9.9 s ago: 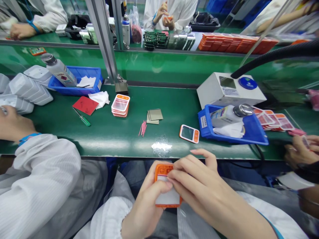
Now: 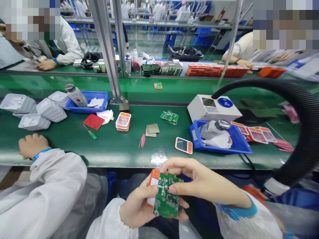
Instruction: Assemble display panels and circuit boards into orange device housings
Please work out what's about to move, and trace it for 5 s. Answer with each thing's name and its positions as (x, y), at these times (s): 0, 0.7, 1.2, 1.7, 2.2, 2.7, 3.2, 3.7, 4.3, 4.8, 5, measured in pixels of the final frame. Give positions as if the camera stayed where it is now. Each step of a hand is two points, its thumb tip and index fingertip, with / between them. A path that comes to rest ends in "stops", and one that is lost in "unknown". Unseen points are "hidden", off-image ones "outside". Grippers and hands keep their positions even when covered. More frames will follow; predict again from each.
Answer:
orange device housing with white front: (155, 188) (150, 165) (151, 161) (153, 162) (153, 161) (149, 158) (155, 158) (163, 161) (160, 159) (162, 158) (163, 159)
green circuit board: (167, 195) (159, 170) (155, 166) (155, 165) (155, 163) (151, 159) hidden hidden hidden hidden hidden
left hand: (160, 186)/(172, 175) (152, 161)/(162, 158) (152, 158)/(159, 154) (152, 160)/(160, 155) (149, 159)/(158, 151) (147, 159)/(148, 147) (164, 176)/(148, 149) (172, 192)/(156, 152) (149, 157)/(154, 158) (170, 179)/(156, 151) (172, 185)/(159, 155)
right hand: (167, 191)/(158, 177) (164, 189)/(166, 153) (161, 186)/(159, 155) (162, 190)/(160, 159) (154, 181)/(155, 160) (153, 174)/(153, 159) (162, 161)/(153, 161) (174, 167)/(146, 167) (173, 165)/(154, 162) (174, 163)/(154, 162) (175, 161)/(156, 162)

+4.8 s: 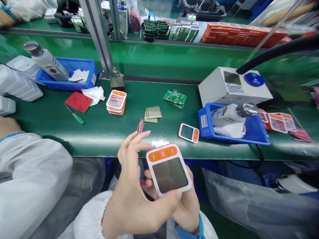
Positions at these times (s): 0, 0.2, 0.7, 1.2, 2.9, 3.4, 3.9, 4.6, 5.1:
orange device housing with white front: (168, 170) (170, 170) (168, 171) (159, 144) hidden (137, 11) stops
gray glass display panel: (154, 112) (154, 112) (154, 112) (154, 112) (154, 112) (149, 112) (150, 109) (156, 139) (164, 152)
left hand: (175, 187)/(156, 148) (175, 190)/(160, 154) (145, 155)/(153, 157) (167, 156)/(154, 142) (129, 129)/(127, 110) (122, 148)/(118, 139) (124, 153)/(118, 145) (147, 121)/(161, 121) (154, 134)/(175, 134)
right hand: (182, 165)/(153, 162) (183, 162)/(154, 161) (178, 162)/(158, 158) (170, 146)/(150, 147) (142, 45)/(147, 42) (146, 115)/(146, 107) (148, 111)/(148, 103) (170, 153)/(160, 151) (191, 174)/(199, 184)

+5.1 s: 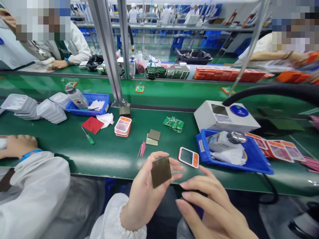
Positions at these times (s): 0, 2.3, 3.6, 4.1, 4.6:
gray glass display panel: (161, 172) (155, 179) (161, 202) (162, 206) (164, 211)
left hand: (152, 155)/(168, 157) (148, 165)/(164, 163) (161, 179)/(175, 178) (159, 178)/(176, 179) (163, 181)/(184, 194)
right hand: (182, 193)/(186, 200) (165, 192)/(166, 173) (174, 184)/(163, 188) (176, 185)/(167, 195) (177, 190)/(170, 194)

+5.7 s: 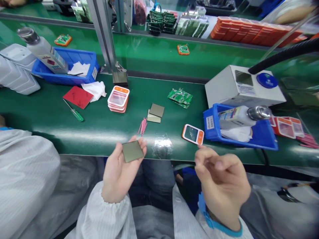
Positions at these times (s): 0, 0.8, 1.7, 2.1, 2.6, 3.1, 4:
gray glass display panel: (133, 151) (122, 150) (145, 159) (157, 170) (166, 181) (180, 192) (186, 176)
clear protective film: (191, 157) (166, 141) hidden hidden hidden hidden hidden
left hand: (122, 143)/(134, 137) (112, 143)/(124, 135) (134, 141)/(148, 137) (144, 147)/(161, 144) (153, 178)/(166, 162) (164, 173)/(177, 173) unknown
right hand: (194, 162)/(214, 172) (171, 140)/(173, 141) (170, 164)/(180, 140) (161, 179)/(179, 154) (187, 200)/(190, 148) (210, 207)/(166, 165) (203, 178)/(179, 156)

